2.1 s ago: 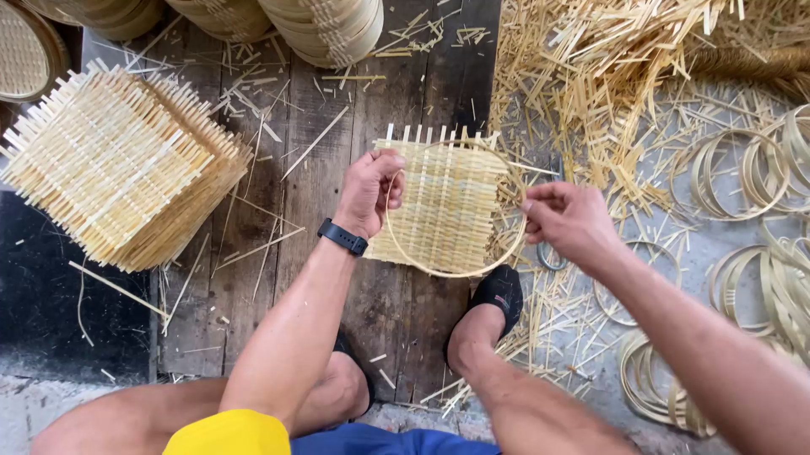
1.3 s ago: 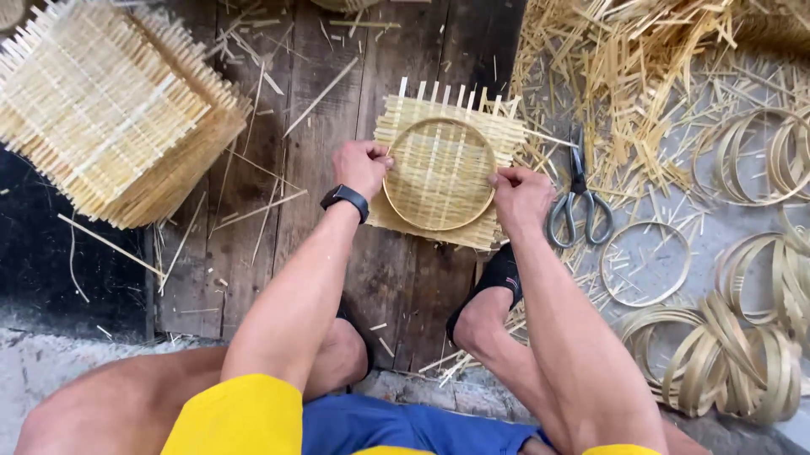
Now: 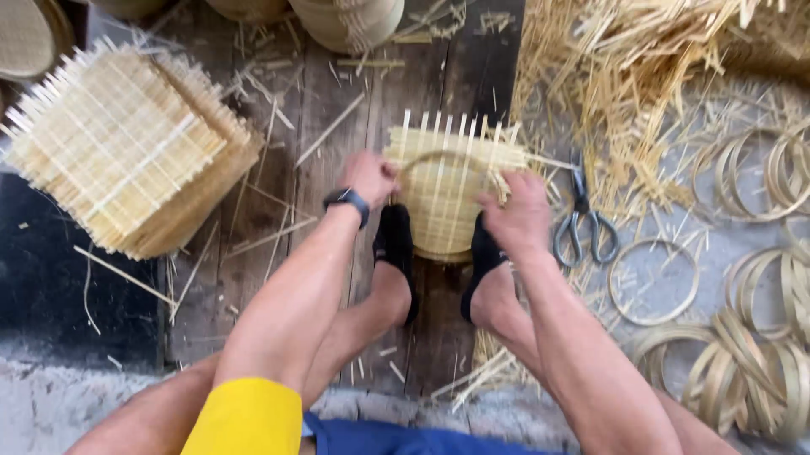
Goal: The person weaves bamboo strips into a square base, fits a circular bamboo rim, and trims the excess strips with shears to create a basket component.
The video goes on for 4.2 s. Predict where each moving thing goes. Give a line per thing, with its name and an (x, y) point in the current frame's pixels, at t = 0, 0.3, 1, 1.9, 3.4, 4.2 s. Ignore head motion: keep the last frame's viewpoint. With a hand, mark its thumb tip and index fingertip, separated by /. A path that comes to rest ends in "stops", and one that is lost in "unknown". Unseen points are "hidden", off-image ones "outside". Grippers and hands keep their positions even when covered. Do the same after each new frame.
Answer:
woven bamboo mat: (449, 187) (475, 154) (495, 154) (478, 178) (444, 183) (459, 187)
thin bamboo hoop: (444, 205) (460, 184) (462, 184) (460, 175) (432, 192) (444, 194)
large metal shears: (582, 211) (582, 211) (582, 211) (582, 211) (535, 229) (517, 212)
left hand: (401, 184)/(397, 172) (460, 135)/(464, 126) (463, 124)/(466, 119) (477, 153)/(465, 127) (470, 220)/(457, 167) (469, 229)/(452, 162)
right hand: (479, 197)/(497, 174) (415, 239)/(420, 185) (420, 224)/(419, 182) (657, 172)/(656, 173) (509, 245)/(513, 256) (527, 223)/(546, 218)

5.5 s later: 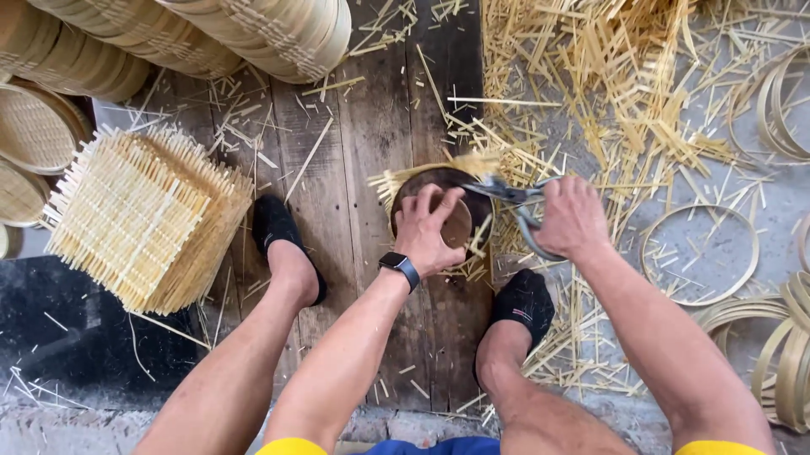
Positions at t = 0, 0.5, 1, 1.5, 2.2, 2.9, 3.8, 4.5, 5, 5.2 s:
thin bamboo hoop: (440, 214) (450, 212) (444, 221) (439, 221) (440, 216) (434, 222) (447, 224) (451, 238) stops
large metal shears: (516, 198) (516, 190) (522, 200) (520, 199) (512, 195) (515, 197) (591, 184) (587, 200) stops
dark round wooden mold: (440, 214) (450, 212) (444, 221) (439, 221) (441, 217) (434, 222) (447, 225) (450, 239) (448, 244) (450, 236)
left hand: (456, 251)/(461, 190) (461, 246)/(459, 187) (441, 262)/(475, 211) (465, 246)/(447, 182) (468, 238)/(439, 176) (451, 256)/(460, 193) (469, 224)/(433, 168) (454, 182)/(448, 179) (404, 230)/(398, 225) (403, 235)/(405, 231)
right hand: (521, 211)/(558, 192) (534, 213)/(548, 185) (544, 203)/(562, 190) (535, 201)/(554, 190) (531, 216)/(552, 183) (554, 205)/(552, 195) (588, 228)/(630, 205) (496, 227)/(497, 232) (491, 253)/(487, 257) (499, 252)/(493, 251)

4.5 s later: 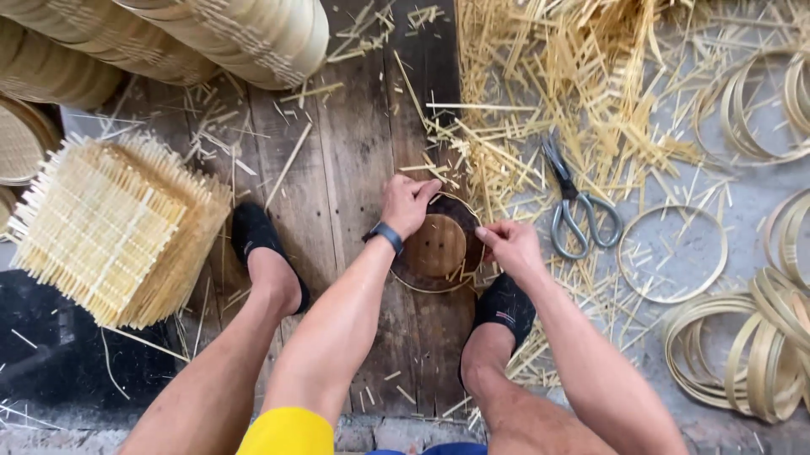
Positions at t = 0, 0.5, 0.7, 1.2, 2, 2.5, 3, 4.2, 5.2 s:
woven bamboo mat: hidden hidden hidden hidden (413, 239) (406, 241) (390, 7) stops
thin bamboo hoop: (434, 243) (425, 251) (427, 248) (416, 237) (413, 239) (406, 241) (390, 7) stops
dark round wooden mold: (434, 243) (432, 248) (434, 240) (428, 230) (472, 250) (553, 254) (589, 287) (455, 215) hidden
woven bamboo mat: hidden hidden hidden hidden hidden hidden (91, 233) (93, 210) (433, 215)
left hand: (438, 185)/(431, 182) (389, 233)/(383, 228) (387, 239)/(390, 235) (395, 257)/(400, 254) (357, 218)/(379, 217) (352, 256)/(375, 240) (396, 83)/(406, 73) (106, 233)/(107, 244) (380, 229)/(374, 226)
right hand: (479, 231)/(480, 235) (475, 257)/(472, 260) (482, 256)/(476, 255) (466, 257)/(465, 260) (493, 253)/(474, 250) (600, 260)/(561, 247) (631, 298)/(604, 272) (499, 241)/(488, 245) (483, 232)/(486, 220)

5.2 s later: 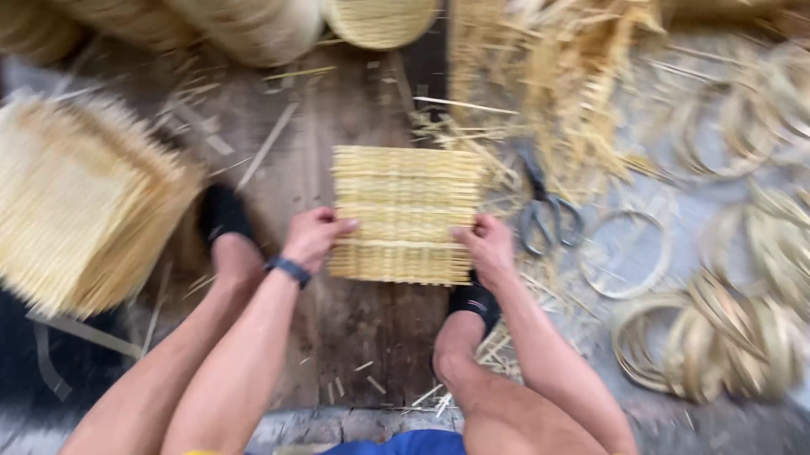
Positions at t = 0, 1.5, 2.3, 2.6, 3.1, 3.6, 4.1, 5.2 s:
thin bamboo hoop: hidden (473, 318) (441, 260) (438, 246) (428, 229) (417, 211) (416, 215) (417, 218)
left hand: (354, 225)/(347, 222) (463, 186)/(461, 245) (393, 191)/(400, 212) (393, 178)/(386, 202) (370, 163)/(368, 198) (366, 205)/(361, 205) (364, 214)/(363, 211) (367, 217)/(361, 212)
right hand: (455, 231)/(458, 220) (463, 262)/(473, 246) (509, 212)/(493, 237) (512, 199)/(490, 229) (512, 213)/(495, 217) (468, 207)/(476, 203) stops

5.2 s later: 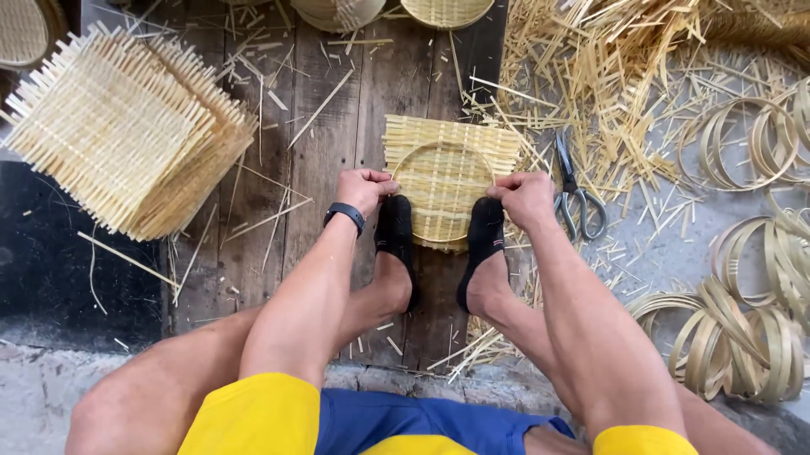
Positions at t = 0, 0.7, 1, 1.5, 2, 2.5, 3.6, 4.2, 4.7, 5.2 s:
large metal shears: (571, 187) (571, 187) (571, 187) (571, 187) (552, 186) (547, 216) (511, 194) (507, 193) (511, 189) (530, 213)
dark round wooden mold: hidden hidden hidden hidden (427, 176) (441, 184) (443, 187) stops
woven bamboo mat: (449, 179) (461, 176) (437, 191) (439, 187) (442, 177) (457, 183) (449, 187) (445, 190) (447, 181) (445, 180)
thin bamboo hoop: (442, 192) (442, 201) (436, 202) (436, 190) (427, 176) (441, 184) (443, 187) stops
left hand: (394, 186)/(388, 182) (438, 142)/(446, 145) (442, 149)/(447, 150) (448, 167)/(442, 146) (403, 227)/(415, 221) (448, 213)/(456, 164) (447, 220)/(461, 160) (455, 218)/(468, 159) (447, 220)/(468, 165) (471, 223)/(453, 159)
right hand: (492, 189)/(500, 184) (419, 253)/(416, 203) (457, 154)/(456, 155) (576, 140)/(578, 159) (543, 227)/(570, 207) (521, 241)/(529, 247) (513, 210)/(535, 204) (523, 203)/(536, 195) (513, 205)/(533, 202) (529, 235)/(552, 220)

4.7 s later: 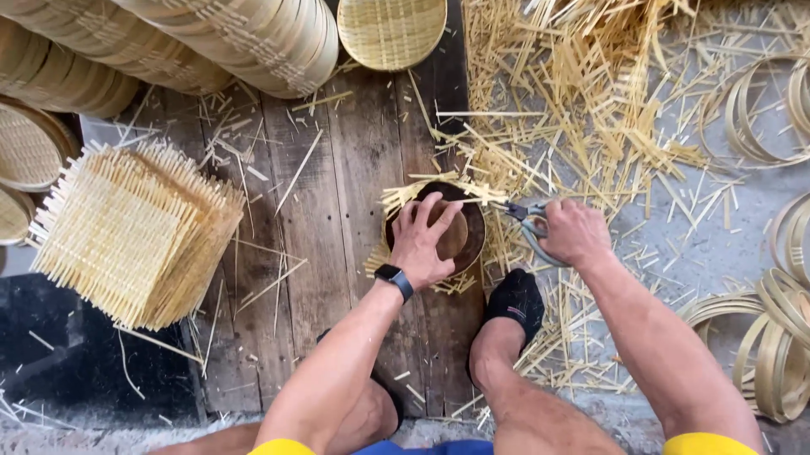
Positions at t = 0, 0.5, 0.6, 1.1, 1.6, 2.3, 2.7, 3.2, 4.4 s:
large metal shears: (520, 214) (543, 241) (533, 241) (510, 220) (509, 213) (506, 205) (504, 208) (590, 199) (580, 190)
left hand: (448, 264)/(458, 205) (474, 264)/(439, 203) (472, 260)/(444, 202) (468, 267)/(464, 213) (437, 280)/(470, 235) (453, 254)/(448, 197) (450, 265)/(466, 217) (439, 211)/(427, 185) (401, 228)/(397, 227)
right hand: (527, 230)/(552, 221) (549, 262)/(576, 240) (538, 258)/(565, 237) (511, 235)/(542, 210) (530, 221)/(542, 215) (515, 224)/(546, 201) (512, 228)/(543, 199) (569, 235)/(625, 218) (486, 251)/(488, 256)

